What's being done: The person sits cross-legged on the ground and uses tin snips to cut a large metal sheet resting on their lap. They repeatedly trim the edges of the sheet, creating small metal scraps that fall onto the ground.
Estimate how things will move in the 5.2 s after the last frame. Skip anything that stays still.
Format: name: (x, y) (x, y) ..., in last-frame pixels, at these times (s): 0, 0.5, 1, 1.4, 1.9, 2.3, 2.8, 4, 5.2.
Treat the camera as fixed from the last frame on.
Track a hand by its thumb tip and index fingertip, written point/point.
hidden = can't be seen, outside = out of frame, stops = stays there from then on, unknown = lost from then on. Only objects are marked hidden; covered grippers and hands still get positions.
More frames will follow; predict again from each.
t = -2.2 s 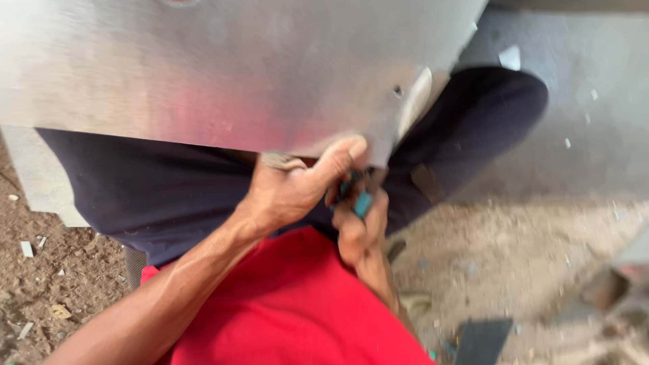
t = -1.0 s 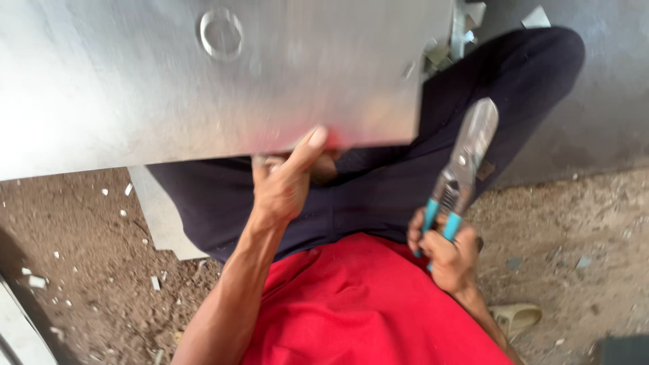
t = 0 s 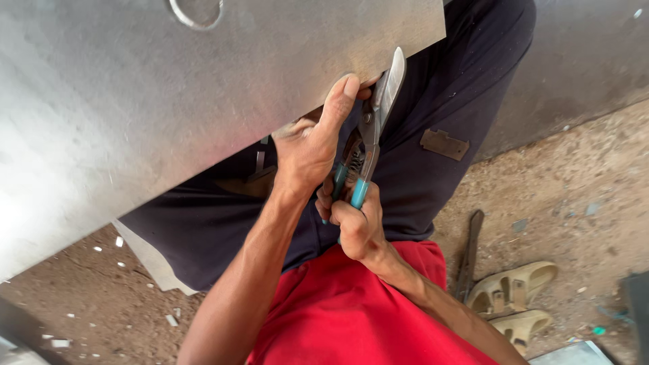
tin snips with teal handles: (371, 132) (378, 182) (238, 166) (237, 164) (244, 164) (345, 147) (340, 148) (348, 124) (377, 155)
large metal sheet with notched corners: (167, 91) (123, 172) (89, 185) (90, 177) (83, 169) (72, 167) (120, 135) (124, 145) (105, 149)
narrow metal offcut strip: hidden hidden hidden hidden (215, 160) (254, 169) stops
left hand: (354, 88)/(356, 81) (154, 206)/(166, 201) (140, 223)/(118, 203) (146, 225)/(115, 196) (146, 238)/(120, 206) (157, 177)/(181, 163) (267, 117)/(279, 98) (173, 158)/(210, 143) (227, 120)/(252, 102)
right hand: (340, 209)/(327, 197) (415, 227)/(384, 201) (284, 197)/(269, 176) (278, 189)/(281, 179) (292, 193)/(296, 182) (380, 211)/(361, 196) (345, 218)/(335, 206) (393, 173)/(382, 162) (378, 215)/(370, 207)

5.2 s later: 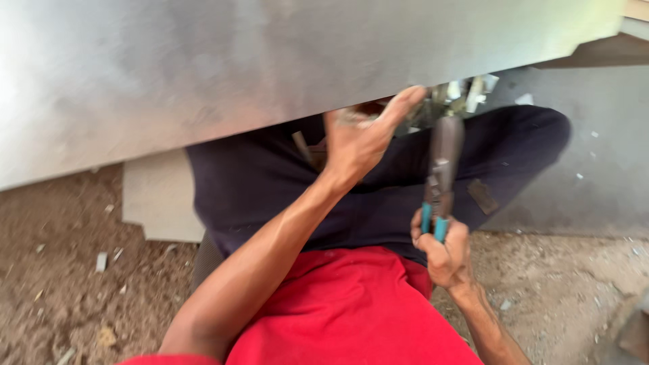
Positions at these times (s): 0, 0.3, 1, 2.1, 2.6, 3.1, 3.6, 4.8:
tin snips with teal handles: (441, 180) (453, 151) (408, 168) (326, 128) (352, 134) (359, 101) (404, 226) (404, 226)
large metal sheet with notched corners: (264, 61) (251, 67) (137, 91) (142, 125) (140, 117) (101, 115) (101, 112) (320, 58)
left hand: (410, 93)/(405, 92) (414, 106)/(399, 92) (74, 176)/(95, 179) (180, 140)/(201, 133) (304, 102)/(309, 84) (272, 54)/(284, 55) (328, 74)/(318, 68) (360, 134)/(355, 143)
right hand: (423, 229)/(416, 221) (424, 208)/(418, 197) (393, 209)/(380, 206) (357, 162)/(354, 157) (342, 209)/(331, 192) (394, 157)/(400, 151) (401, 212)/(413, 203) (492, 194)/(508, 183)

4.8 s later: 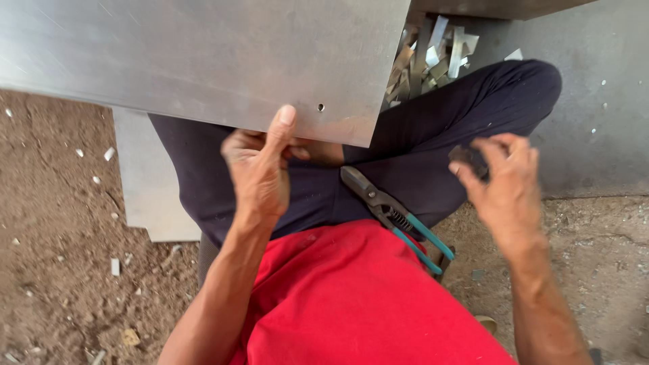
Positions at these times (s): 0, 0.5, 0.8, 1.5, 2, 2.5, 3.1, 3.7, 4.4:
tin snips with teal handles: (390, 213) (390, 213) (390, 213) (390, 213) (390, 213) (411, 236) (433, 179) (415, 196) (270, 171)
large metal sheet with notched corners: (223, 56) (209, 48) (205, 43) (197, 42) (176, 61) (282, 59) (312, 73) (254, 86) (141, 109)
small dark metal marking gauge: (469, 162) (412, 40) (394, 121) outside (409, 94) (390, 154) stops
left hand: (285, 124)/(291, 133) (331, 104)/(341, 116) (333, 102)/(337, 104) (331, 97)/(340, 120) (329, 117)/(331, 124) (398, 114)/(399, 117) (420, 118)/(422, 119) (357, 122)/(361, 125) (164, 189)/(170, 184)
right hand: (461, 162)/(476, 146) (420, 59)/(423, 51) (423, 79)/(402, 79) (459, 39)/(448, 27) (401, 203)/(382, 194) (425, 265)/(433, 259) (430, 247)/(406, 217) (407, 245)/(394, 237) (307, 211)/(286, 194)

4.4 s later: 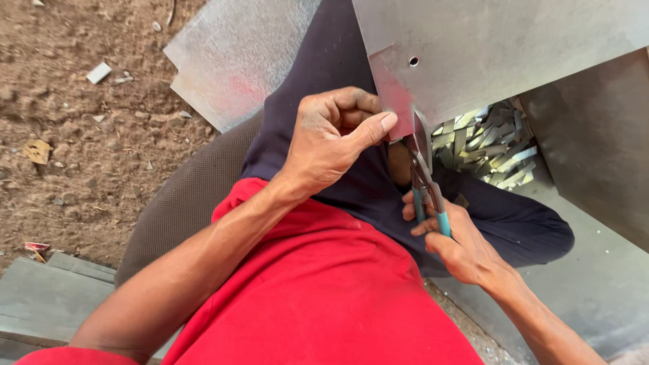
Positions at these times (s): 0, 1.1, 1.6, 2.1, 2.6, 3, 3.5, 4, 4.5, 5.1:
tin snips with teal handles: (425, 174) (430, 155) (457, 220) (449, 182) (452, 127) (486, 173) (515, 245) (524, 237) (522, 222) (507, 152)
large metal sheet with notched corners: (477, 46) (481, 30) (525, 58) (442, 21) (428, 24) (465, 37) (603, 131) (592, 137) (515, 86) (434, 23)
rectangular metal offcut: hidden (404, 124) (347, 131) hidden hidden hidden hidden hidden hidden hidden
left hand: (387, 119)/(388, 116) (401, 144)/(393, 145) (387, 117)/(386, 94) (346, 120)/(356, 117) (331, 103)/(341, 73) (399, 65)/(389, 82) (615, 219)/(600, 215) (600, 214)/(589, 209) (541, 193)/(532, 192) (416, 106)/(416, 92)
right hand: (435, 242)/(410, 199) (439, 209)/(438, 202) (457, 262)/(455, 258) (464, 237)/(445, 209) (479, 177)/(476, 169) (507, 239)/(483, 214) (478, 289)/(473, 240) (491, 267)/(480, 251) (493, 242)/(486, 236) (513, 216)/(490, 181)

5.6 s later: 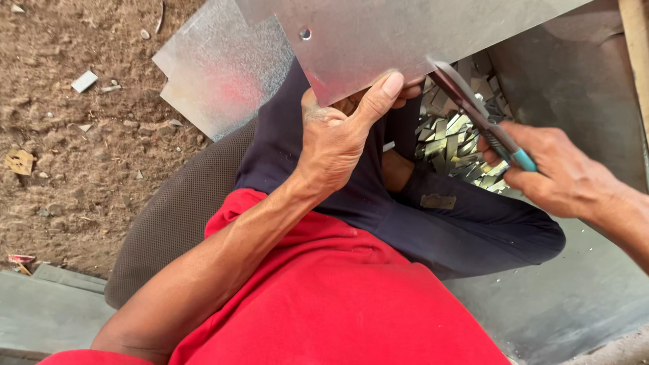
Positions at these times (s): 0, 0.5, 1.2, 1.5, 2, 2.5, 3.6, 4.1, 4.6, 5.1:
tin snips with teal handles: (482, 117) (480, 118) (473, 121) (474, 127) (416, 147) (421, 138) (365, 279) stops
large metal sheet with notched corners: (396, 35) (390, 41) (391, 45) (410, 47) (401, 46) (405, 35) (541, 33) (611, 54) outside hidden
left hand: (392, 87)/(400, 72) (402, 87)/(406, 76) (386, 83)/(391, 73) (394, 85)/(399, 76) (401, 85)/(402, 75) (358, 79)/(360, 73) (413, 162)/(416, 130) (260, 71)/(260, 34) outside (508, 220)/(486, 219)
right hand: (506, 172)/(489, 152) (483, 182)/(466, 159) (488, 177)/(476, 161) (502, 177)/(490, 165) (406, 225)/(394, 199) (426, 201)/(412, 178) (437, 252)/(430, 230) (520, 278)/(528, 267) outside (453, 246)/(453, 227)

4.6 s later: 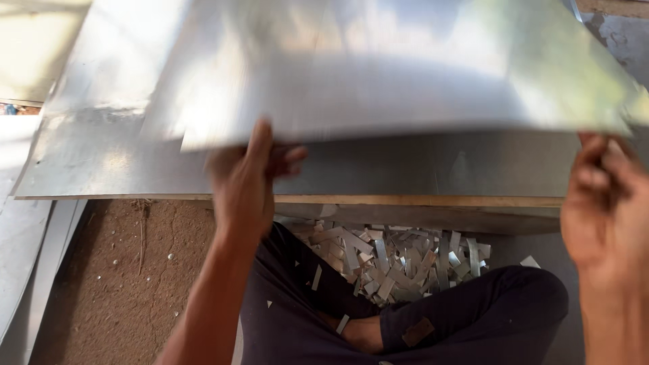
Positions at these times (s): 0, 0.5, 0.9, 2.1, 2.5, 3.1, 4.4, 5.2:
large creased metal sheet: (324, 162) (324, 162) (324, 162) (442, 198) (406, 215) (360, 134) (437, 222) (436, 228)
small dark metal marking gauge: (418, 332) (418, 332) (418, 332) (418, 332) (418, 332) (418, 332) (569, 364) hidden
left hand: (270, 123)/(287, 147) (420, 271)/(415, 283) (428, 284)/(420, 289) (340, 303)/(362, 247) (301, 260)/(346, 242) (323, 183)/(362, 163) (441, 283)/(500, 287) (423, 307)/(502, 287)
right hand: (615, 153)/(614, 131) (354, 329)/(350, 316) (424, 323)/(418, 310) outside (644, 361)/outside unknown

